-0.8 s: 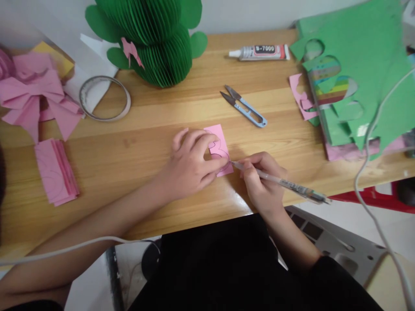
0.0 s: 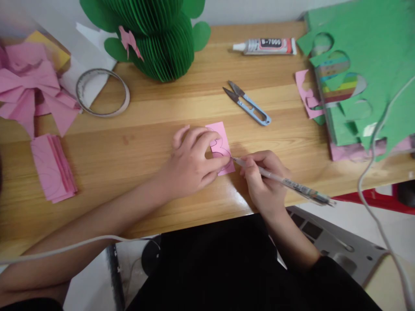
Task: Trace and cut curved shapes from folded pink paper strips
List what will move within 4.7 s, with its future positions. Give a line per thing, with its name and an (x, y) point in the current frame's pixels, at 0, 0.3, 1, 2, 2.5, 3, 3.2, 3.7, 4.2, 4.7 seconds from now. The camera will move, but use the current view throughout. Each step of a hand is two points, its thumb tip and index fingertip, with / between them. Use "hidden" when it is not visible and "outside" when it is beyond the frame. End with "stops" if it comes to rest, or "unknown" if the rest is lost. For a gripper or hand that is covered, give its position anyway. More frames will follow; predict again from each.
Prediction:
clear pen: (284, 181) (288, 183) (287, 184) (277, 189) (272, 188) (271, 187) (276, 187) (273, 187) (284, 183) (283, 183)
right hand: (246, 160)/(244, 164) (247, 163)/(244, 169) (247, 165)/(243, 172) (236, 171)/(233, 178) (231, 173)/(229, 179) (231, 173)/(229, 178) (233, 172)/(231, 178) (232, 172)/(230, 177) (242, 166)/(239, 173) (240, 167)/(237, 173)

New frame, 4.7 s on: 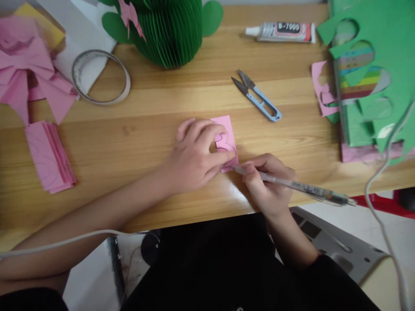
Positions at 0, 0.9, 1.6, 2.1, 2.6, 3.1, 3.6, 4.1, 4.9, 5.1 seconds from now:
clear pen: (292, 184) (299, 181) (294, 180) (298, 183) (293, 185) (307, 187) (293, 179) (291, 176) (256, 148) (250, 138)
left hand: (223, 161)/(228, 159) (223, 162)/(230, 157) (221, 161)/(229, 157) (222, 160)/(230, 156) (223, 160)/(229, 158) (221, 160)/(231, 153) (218, 148)/(216, 140) (214, 142)/(212, 145) (214, 169)/(218, 162) (214, 169)/(219, 161)
right hand: (247, 165)/(242, 171) (254, 159)/(250, 165) (255, 156)/(251, 160) (254, 162)/(250, 167) (248, 164)/(245, 173) (276, 157)/(266, 153) (272, 154)/(262, 147) (277, 154)/(260, 149) (238, 144)/(232, 141) (225, 146)/(225, 137)

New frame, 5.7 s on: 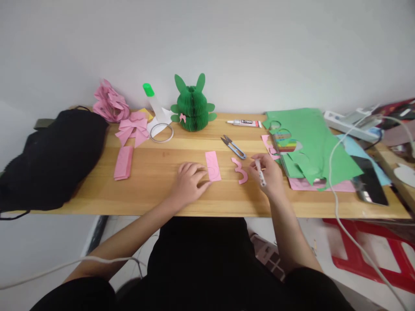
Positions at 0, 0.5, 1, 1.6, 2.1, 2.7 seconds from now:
clear pen: (260, 173) (223, 152) (212, 154) (202, 176) (214, 195) (214, 193)
folded pink paper strip: (213, 166) (213, 166) (212, 165) (210, 166) (119, 151) (124, 162)
left hand: (209, 181)/(208, 175) (211, 182)/(209, 175) (211, 182)/(209, 174) (203, 177)/(204, 179) (113, 159)/(115, 164) (117, 166)/(115, 168)
right hand: (248, 165)/(254, 160) (221, 157)/(223, 153) (214, 163)/(219, 155) (216, 163)/(225, 154) (218, 173)/(223, 165) (212, 176)/(213, 171)

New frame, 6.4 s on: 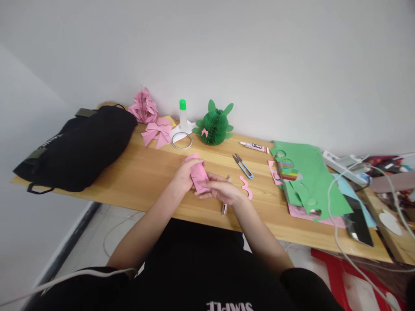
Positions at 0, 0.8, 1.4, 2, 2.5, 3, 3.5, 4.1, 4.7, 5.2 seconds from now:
left hand: (203, 160)/(200, 162) (186, 172)/(191, 169) (186, 172)/(191, 171) (191, 169)/(192, 170) (194, 166)/(193, 170) stops
right hand: (198, 185)/(197, 179) (214, 177)/(212, 175) (213, 175)/(213, 177) (214, 175)/(212, 176) (213, 172)/(212, 176) (214, 171)/(213, 179) (214, 171)/(212, 179) (213, 169)/(212, 179) (213, 170)/(211, 179) (211, 171)/(209, 175)

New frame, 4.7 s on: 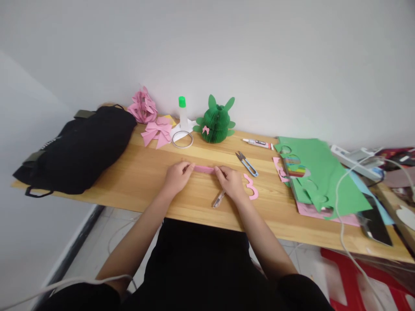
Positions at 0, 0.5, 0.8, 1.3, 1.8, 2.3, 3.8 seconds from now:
stack of folded pink strips: (204, 169) (203, 169) (205, 168) (204, 169) (211, 158) (224, 154) (207, 158)
left hand: (193, 164)/(193, 171) (194, 165)/(194, 170) (193, 164)/(193, 172) (193, 164)/(190, 174) (197, 160)/(201, 160) (231, 158)/(229, 149) (216, 148)/(217, 144)
right hand: (215, 168)/(214, 177) (213, 169)/(212, 174) (213, 173)/(210, 170) (217, 173)/(210, 172) (222, 168)/(222, 176) (227, 168)/(233, 176) (214, 174)/(215, 182)

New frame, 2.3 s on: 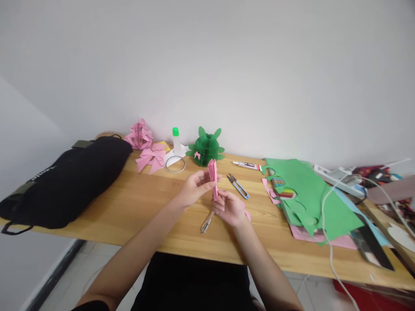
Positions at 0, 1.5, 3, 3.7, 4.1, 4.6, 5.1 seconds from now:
stack of folded pink strips: (213, 179) (197, 184) (189, 188) stops
left hand: (219, 183)/(217, 174) (206, 173)/(207, 169) (198, 176)/(198, 180) (194, 179)/(195, 182) (194, 179)/(197, 184) stops
right hand: (217, 192)/(223, 201) (204, 199)/(206, 208) (198, 203)/(201, 214) (199, 204)/(204, 214) stops

